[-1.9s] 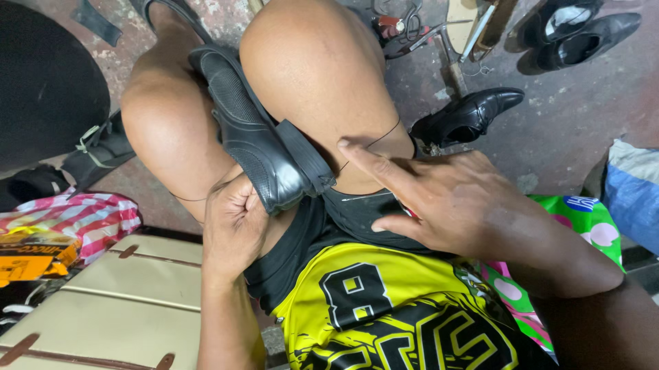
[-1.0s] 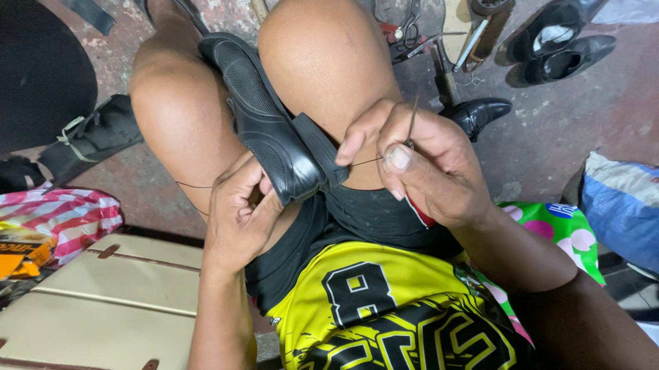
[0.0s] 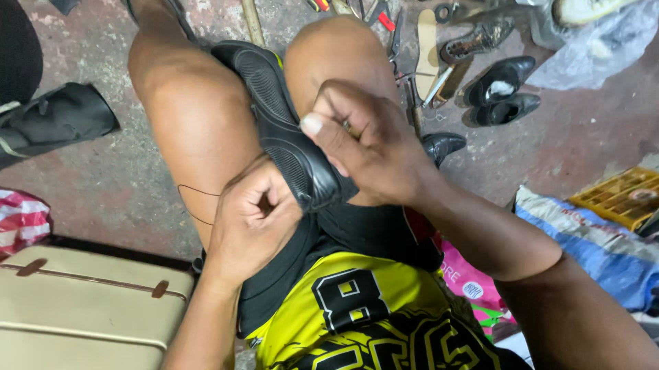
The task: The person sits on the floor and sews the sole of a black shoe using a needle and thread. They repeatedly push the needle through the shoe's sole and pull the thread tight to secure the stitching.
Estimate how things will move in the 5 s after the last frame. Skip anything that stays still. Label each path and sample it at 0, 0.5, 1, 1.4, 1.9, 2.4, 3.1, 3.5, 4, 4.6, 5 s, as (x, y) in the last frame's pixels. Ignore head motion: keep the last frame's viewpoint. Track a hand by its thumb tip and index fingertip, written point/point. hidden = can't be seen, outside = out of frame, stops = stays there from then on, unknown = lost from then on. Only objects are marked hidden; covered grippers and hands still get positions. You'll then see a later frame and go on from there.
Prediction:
black perforated leather dress shoe: (284, 121) (289, 131) (296, 133) (303, 121) (301, 121) (283, 128) (298, 102) (297, 100) (293, 91) (289, 95) (290, 102)
wooden-handled stitching awl: (348, 126) (433, 162) (475, 166) (398, 213) (373, 212) (361, 234) (381, 189) (379, 180) (378, 174) (373, 171) (373, 183)
thin black thread: (194, 190) (357, 163) (385, 164) (405, 156) stops
left hand: (300, 196)/(283, 204) (299, 182)/(292, 175) (304, 200)/(289, 192) (310, 207)/(297, 197) (316, 207)/(301, 199) (292, 219)/(280, 204) (331, 187)/(318, 179) (318, 177)/(311, 165) (321, 175)/(311, 165) (316, 177)/(309, 163) (311, 185)/(303, 165)
right hand: (309, 125)/(331, 138) (429, 121)/(417, 140) (490, 145)/(456, 146) (405, 218)/(390, 203) (394, 220)/(375, 201) (391, 243)/(365, 230) (401, 209)/(389, 185) (401, 198)/(383, 173) (404, 201)/(385, 166) (404, 195)/(381, 160) (397, 201)/(378, 173)

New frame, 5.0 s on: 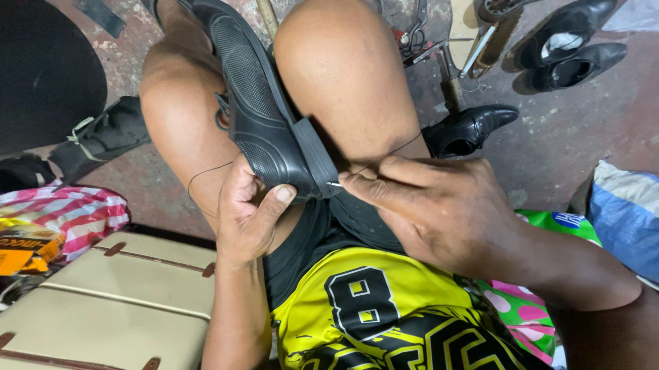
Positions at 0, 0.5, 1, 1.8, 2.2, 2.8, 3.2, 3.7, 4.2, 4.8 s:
black perforated leather dress shoe: (264, 108) (266, 111) (263, 106) (264, 118) (264, 113) (269, 120) (277, 122) (271, 124) (281, 110) (262, 111)
wooden-handled stitching awl: (344, 186) (346, 193) (352, 179) (352, 183) (353, 179) (385, 169) (380, 180) (383, 179) (423, 148) (421, 154)
thin black thread: (396, 150) (396, 150) (396, 150) (396, 150) (396, 150) (396, 150) (396, 150) (201, 183) (184, 210) hidden
left hand: (291, 189)/(284, 169) (291, 197)/(285, 173) (299, 190)/(296, 172) (314, 183)/(303, 167) (307, 181)/(300, 163) (307, 183)/(305, 164) (302, 192)/(306, 176) (302, 196)/(300, 167) (149, 220)/(141, 217) (296, 211)/(292, 200)
right hand: (373, 204)/(347, 176) (388, 223)/(356, 184) (398, 221)/(361, 173) (391, 211)/(362, 175) (385, 205)/(364, 176) (366, 180)/(378, 173) (363, 194)/(379, 186) (350, 193)/(379, 177) (396, 157)/(406, 157) (394, 159)/(404, 161)

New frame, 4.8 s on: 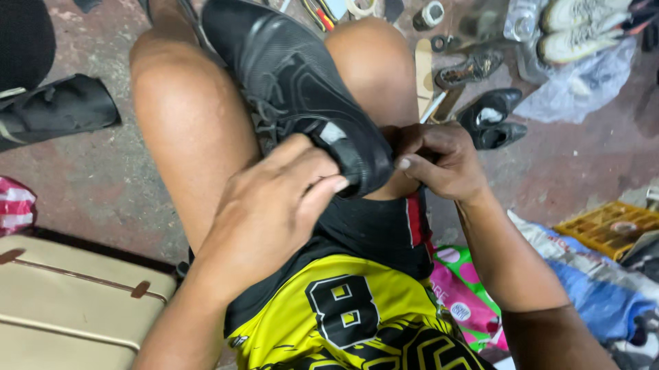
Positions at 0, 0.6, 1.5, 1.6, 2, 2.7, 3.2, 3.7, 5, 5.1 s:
black perforated leather dress shoe: (299, 95) (288, 106) (285, 111) (287, 112) (290, 114) (287, 110) (287, 111) (291, 114) stops
wooden-handled stitching awl: (422, 157) (369, 175) (365, 177) (368, 178) (372, 176) (376, 172) (392, 168) (364, 179) (354, 179) (353, 179)
left hand: (338, 183)/(331, 175) (292, 169)/(299, 185) (311, 190)/(317, 175) (311, 190)/(319, 173) (310, 193)/(323, 178) (309, 193)/(326, 175) (310, 196)/(325, 178) (314, 187)/(317, 183) (313, 180)/(317, 166) (317, 176)/(318, 166)
right hand: (399, 160)/(405, 164) (373, 182)/(374, 175) (377, 193)/(375, 182) (373, 191)/(378, 179) (380, 185)/(380, 176) (361, 194)/(394, 173) (364, 194)/(405, 166) (385, 186)/(373, 179) (369, 188)/(365, 181) (366, 181)/(368, 174)

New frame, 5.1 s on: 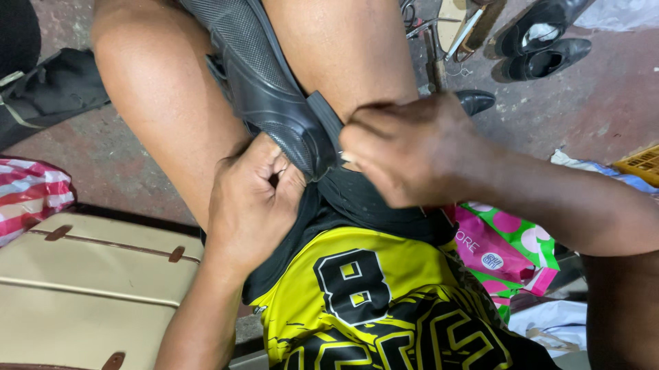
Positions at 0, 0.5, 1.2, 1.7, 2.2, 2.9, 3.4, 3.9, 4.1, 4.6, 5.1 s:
black perforated leather dress shoe: (263, 87) (294, 65) (301, 89) (259, 68) (273, 84) (272, 90) (275, 93) (274, 96) stops
wooden-handled stitching awl: (345, 156) (479, 114) (461, 114) (449, 114) (378, 156) (365, 163) (365, 161) (376, 156) (394, 151) (430, 152) (387, 195)
thin black thread: hidden hidden hidden hidden hidden (420, 114) (423, 109) (405, 134) (398, 144) (381, 168) (372, 176)
left hand: (303, 157)/(301, 146) (300, 248)/(287, 238) (324, 213)/(339, 179) (322, 230)/(322, 230) (305, 178)/(310, 169) (311, 181)/(311, 184) (299, 184)/(285, 196) (306, 185)/(299, 190) (305, 185)/(307, 185) (247, 192)/(230, 178) (332, 200)/(336, 195)
right hand: (361, 157)/(362, 150) (458, 134)/(458, 127) (463, 136)/(459, 132) (423, 134)/(426, 130) (378, 167)/(384, 155) (389, 180)/(375, 164) (377, 169)/(379, 161) (372, 171)/(394, 147) (375, 175)/(418, 138) (398, 182)/(457, 151) (372, 232)/(406, 182)

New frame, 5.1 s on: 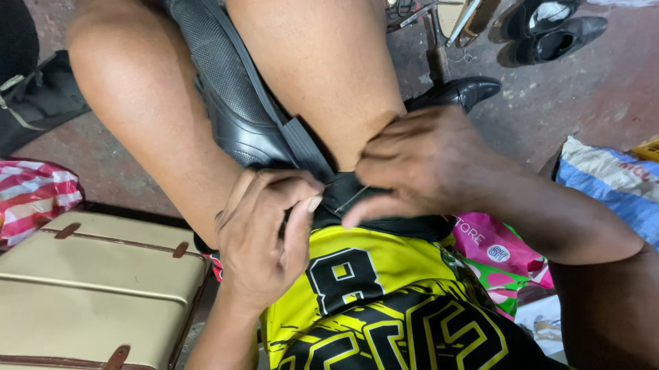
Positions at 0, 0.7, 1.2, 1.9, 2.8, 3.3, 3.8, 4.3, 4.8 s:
black perforated leather dress shoe: (245, 95) (245, 95) (245, 95) (245, 95) (257, 95) (257, 85) (255, 84) (250, 90) (249, 87)
wooden-handled stitching awl: (362, 191) (388, 188) (389, 185) (390, 180) (376, 164) (371, 161) (366, 160) (400, 175) (385, 164)
thin black thread: (345, 173) (352, 204) (364, 146) (343, 155) (390, 185) (218, 198) (180, 207) (378, 140) (378, 140)
left hand: (305, 197)/(306, 192) (343, 210)/(314, 151) (353, 219)/(292, 138) (272, 245)/(277, 228) (290, 181)/(286, 169) (144, 212)/(131, 250) (294, 180)/(297, 158) (282, 182)/(275, 185) (286, 168)/(255, 197)
right hand: (349, 228)/(381, 177) (349, 206)/(355, 198) (523, 64)/(529, 51) (388, 178)/(360, 150) (327, 193)/(333, 138) (330, 182)/(333, 139) (329, 183)/(332, 137) (381, 211)/(370, 120) (364, 173)/(376, 165)

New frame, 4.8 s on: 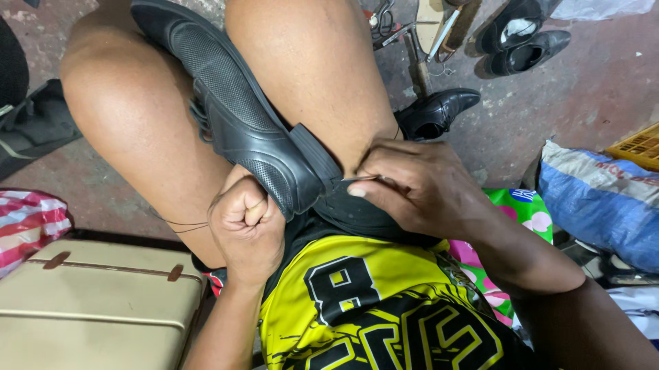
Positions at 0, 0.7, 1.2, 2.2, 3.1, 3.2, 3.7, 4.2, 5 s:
black perforated leather dress shoe: (239, 111) (241, 111) (226, 115) (248, 121) (273, 119) (282, 114) (271, 111) (269, 109) (272, 101)
wooden-handled stitching awl: (375, 178) (345, 174) (347, 163) (351, 141) (388, 161) (392, 166) (393, 175) (392, 179) (377, 167)
thin black thread: (364, 158) (258, 203) (171, 240) (186, 224) (460, 140) (464, 146) (449, 146) (442, 146) (429, 142)
left hand: (278, 186)/(249, 216) (289, 201)/(288, 186) (292, 214)/(295, 191) (278, 190)/(274, 192) (308, 203)/(301, 178) (311, 201)/(294, 189) (320, 213)/(303, 178) (309, 201)/(301, 181) (316, 215)/(307, 193)
right hand: (354, 188)/(366, 179) (315, 187)/(332, 192) (258, 168)/(286, 169) (326, 144)/(341, 162) (376, 177)/(377, 183) (377, 179)/(381, 184) (373, 202)/(379, 188) (370, 205)/(379, 191) (359, 180)/(367, 176)

